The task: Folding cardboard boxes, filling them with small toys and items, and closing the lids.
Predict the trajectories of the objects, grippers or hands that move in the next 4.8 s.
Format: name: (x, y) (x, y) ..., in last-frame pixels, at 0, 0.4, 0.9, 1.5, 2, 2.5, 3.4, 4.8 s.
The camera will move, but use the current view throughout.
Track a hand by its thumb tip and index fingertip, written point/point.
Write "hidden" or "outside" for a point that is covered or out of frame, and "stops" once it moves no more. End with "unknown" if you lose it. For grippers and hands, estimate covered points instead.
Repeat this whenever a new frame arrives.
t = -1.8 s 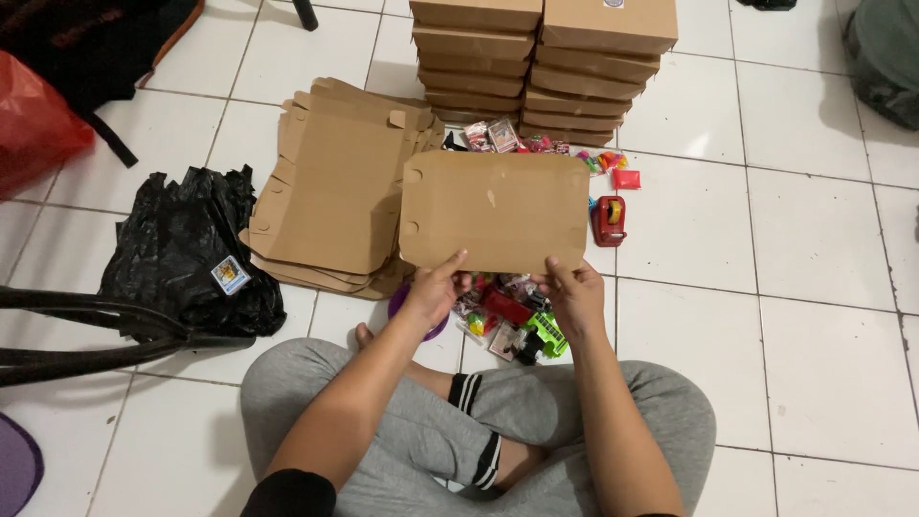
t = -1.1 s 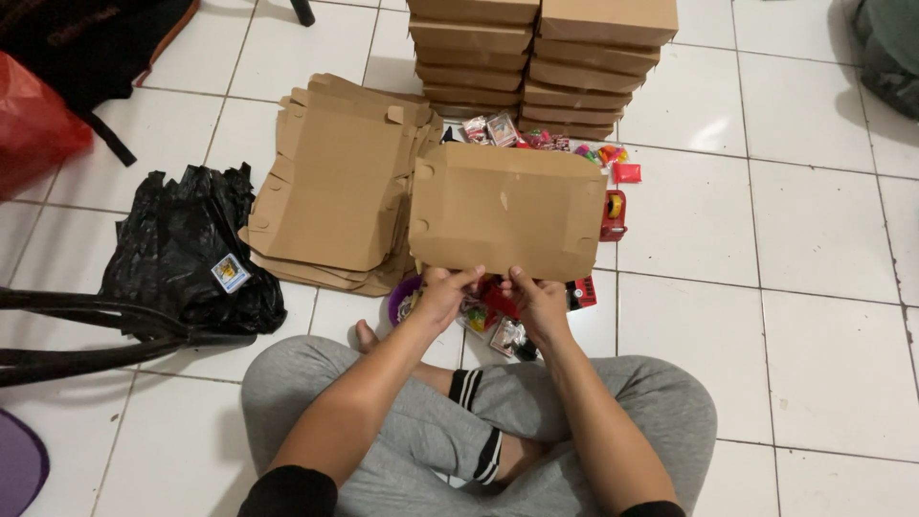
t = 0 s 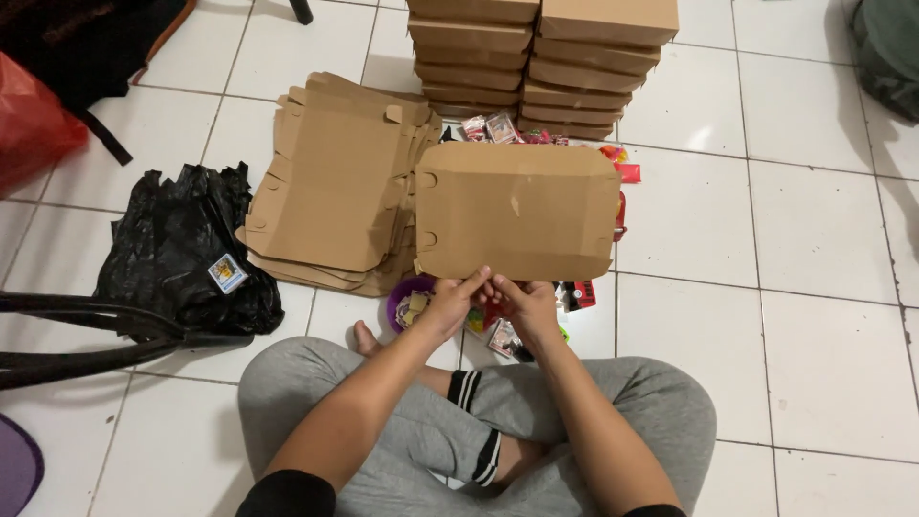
brown cardboard box blank: (517, 211) (496, 194) (484, 193) (482, 262) (437, 281) (444, 279) (448, 279) (527, 234)
left hand: (491, 268)/(492, 279) (468, 248)/(474, 271) (416, 213)/(424, 203) (425, 220)/(433, 232) (434, 223)/(425, 231) (401, 252)/(391, 240) (457, 263)/(451, 240) (499, 286)/(492, 273)
right hand: (492, 276)/(499, 276) (550, 255)/(556, 261) (519, 302)/(518, 279) (499, 329)/(500, 293) (517, 297)/(520, 251) (524, 275)/(545, 240) (522, 271)/(523, 250) (526, 268)/(533, 265)

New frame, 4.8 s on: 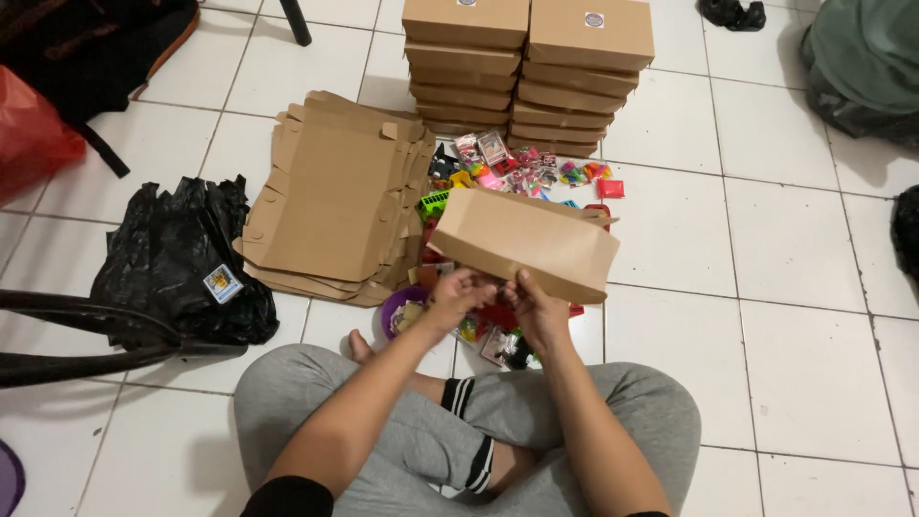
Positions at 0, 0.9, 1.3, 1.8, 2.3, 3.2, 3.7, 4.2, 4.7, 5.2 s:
brown cardboard box blank: (524, 241) (519, 229) (523, 237) (505, 225) (509, 224) (490, 226) (486, 221) (491, 223) stops
left hand: (497, 290)/(489, 278) (468, 255)/(465, 261) (481, 265)/(481, 271) (461, 254)/(459, 258) (429, 247)/(430, 243) (435, 268)/(430, 266) (427, 267)/(429, 265) (428, 269)/(427, 263) stops
right hand: (522, 274)/(529, 271) (516, 265)/(524, 274) (499, 273)/(506, 277) (566, 261)/(572, 273) (563, 274)/(564, 283) (438, 295)/(447, 272) (440, 283)/(439, 282) (451, 278)/(448, 281) stops

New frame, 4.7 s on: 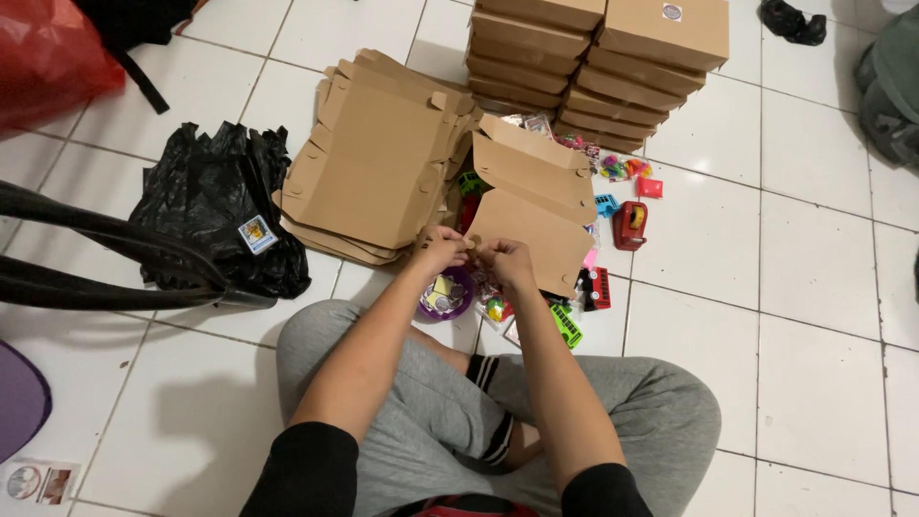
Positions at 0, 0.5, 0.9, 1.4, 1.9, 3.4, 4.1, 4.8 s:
brown cardboard box blank: (533, 203) (535, 203) (536, 203) (538, 202) (530, 199) (514, 197) stops
left hand: (465, 245)/(462, 241) (467, 245)/(463, 240) (466, 246)/(465, 239) (468, 249)/(474, 242) (476, 241)/(467, 240) (542, 290)/(534, 289) (524, 269)/(521, 266) (519, 269)/(522, 265)
right hand: (481, 250)/(480, 249) (478, 252)/(479, 250) (480, 248)/(479, 242) (480, 248)/(480, 239) (474, 248)/(471, 244) (537, 269)/(537, 279) (531, 267)/(531, 268) (529, 268)/(530, 269)

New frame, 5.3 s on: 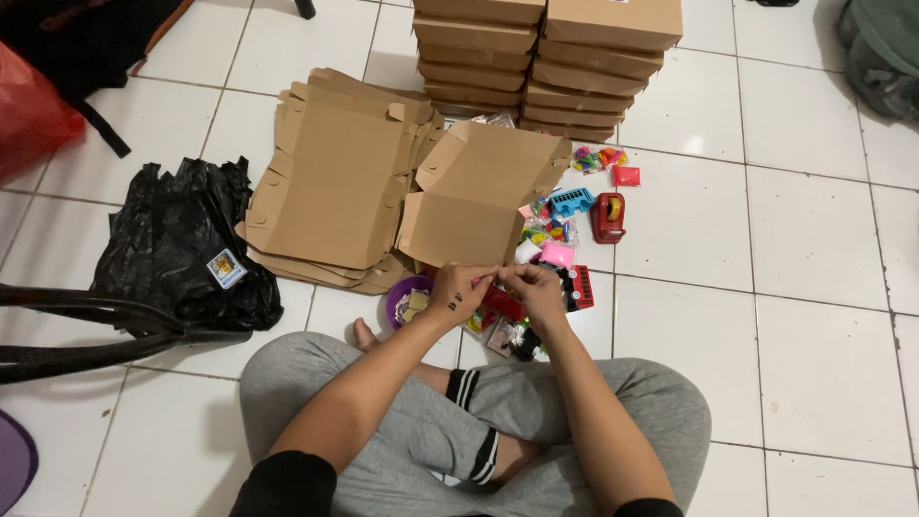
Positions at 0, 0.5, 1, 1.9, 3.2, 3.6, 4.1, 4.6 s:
brown cardboard box blank: (480, 198) (483, 197) (484, 197) (483, 196) (477, 244) (486, 237) (479, 222) (486, 232)
left hand: (488, 275)/(499, 266) (490, 274)/(500, 265) (488, 273)/(502, 268) (488, 273)/(498, 269) (417, 225)/(407, 226) (411, 231)/(413, 223) (406, 230)/(407, 227) (428, 237)/(431, 239)
right hand: (497, 275)/(501, 275) (503, 278)/(504, 276) (502, 279)/(504, 275) (502, 278)/(498, 274) (547, 296)/(553, 295) (561, 287)/(568, 290) (566, 276)/(573, 276) (504, 282)/(517, 260)

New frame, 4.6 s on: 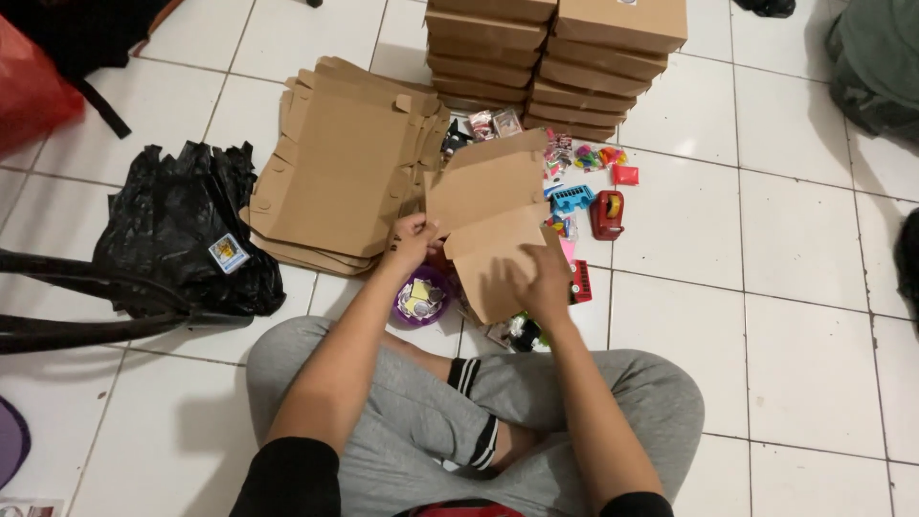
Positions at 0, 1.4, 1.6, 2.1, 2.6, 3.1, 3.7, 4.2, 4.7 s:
brown cardboard box blank: (495, 220) (521, 229) (520, 230) (519, 231) (519, 227) (519, 228) (521, 232) (521, 235) (503, 247)
left hand: (437, 222)/(439, 225) (458, 235)/(456, 229) (458, 236)/(456, 230) (457, 233)/(457, 229) (458, 234)/(457, 229) (452, 232)/(460, 227) (454, 236)/(459, 227) (458, 241)/(460, 226) (446, 228)/(449, 232)
right hand: (511, 268)/(525, 248) (476, 240)/(471, 242) (475, 240)/(472, 241) (474, 238)/(475, 236) (475, 236)/(476, 233) (473, 241)/(475, 230) (470, 237)/(473, 229) (466, 237)/(468, 229) (460, 245)/(449, 221)

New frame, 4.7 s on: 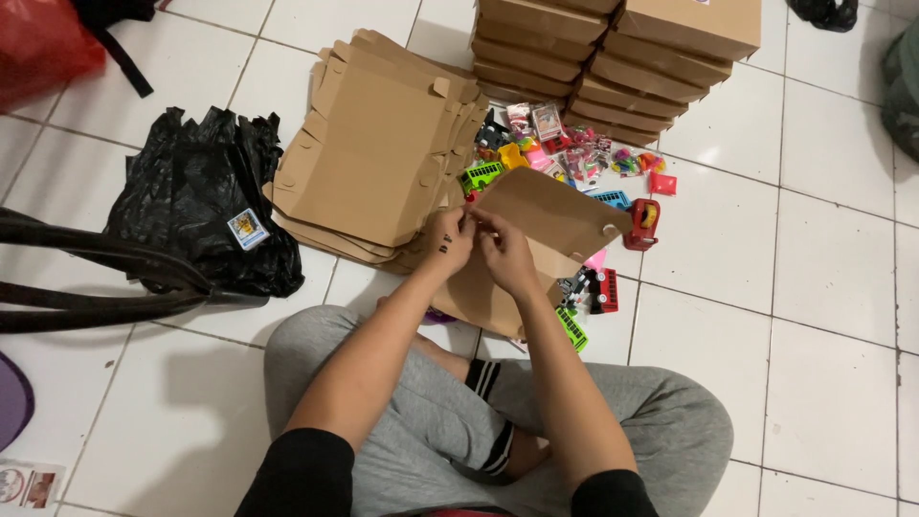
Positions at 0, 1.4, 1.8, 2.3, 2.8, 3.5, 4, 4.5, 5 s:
brown cardboard box blank: (528, 244) (492, 197) (484, 201) (483, 200) (480, 199) stops
left hand: (470, 219)/(472, 223) (507, 246)/(516, 250) (508, 248)/(514, 246) (509, 256)/(514, 254) (509, 253)/(514, 250) (511, 256)/(513, 253) (513, 254)/(518, 250) stops
right hand: (486, 238)/(476, 213) (545, 248)/(547, 241) (531, 256)/(534, 254) stops

